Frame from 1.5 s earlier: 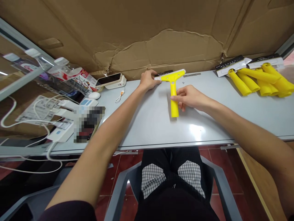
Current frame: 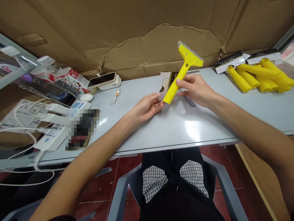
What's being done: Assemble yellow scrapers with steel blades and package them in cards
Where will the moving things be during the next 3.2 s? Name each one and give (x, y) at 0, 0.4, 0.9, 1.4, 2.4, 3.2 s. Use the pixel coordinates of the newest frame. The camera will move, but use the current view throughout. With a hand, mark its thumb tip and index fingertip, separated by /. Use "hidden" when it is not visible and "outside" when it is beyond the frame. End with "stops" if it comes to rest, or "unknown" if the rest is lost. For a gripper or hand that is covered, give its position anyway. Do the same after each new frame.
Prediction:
yellow scraper with steel blade: (182, 72) (178, 80) (181, 77) (191, 69) (192, 68) (187, 71)
black and white packaging card: (168, 82) (170, 98) (172, 105) (171, 103) (171, 103) (169, 99)
left hand: (161, 94)/(159, 94) (154, 90)/(155, 87) (164, 102)/(160, 103) (164, 102)/(157, 104) (162, 103)/(156, 105) (161, 100)/(152, 102)
right hand: (171, 80)/(174, 83) (169, 90)/(171, 91) (173, 81)/(178, 85) (178, 72)/(184, 77) (179, 75)/(185, 78) (175, 83)/(180, 83)

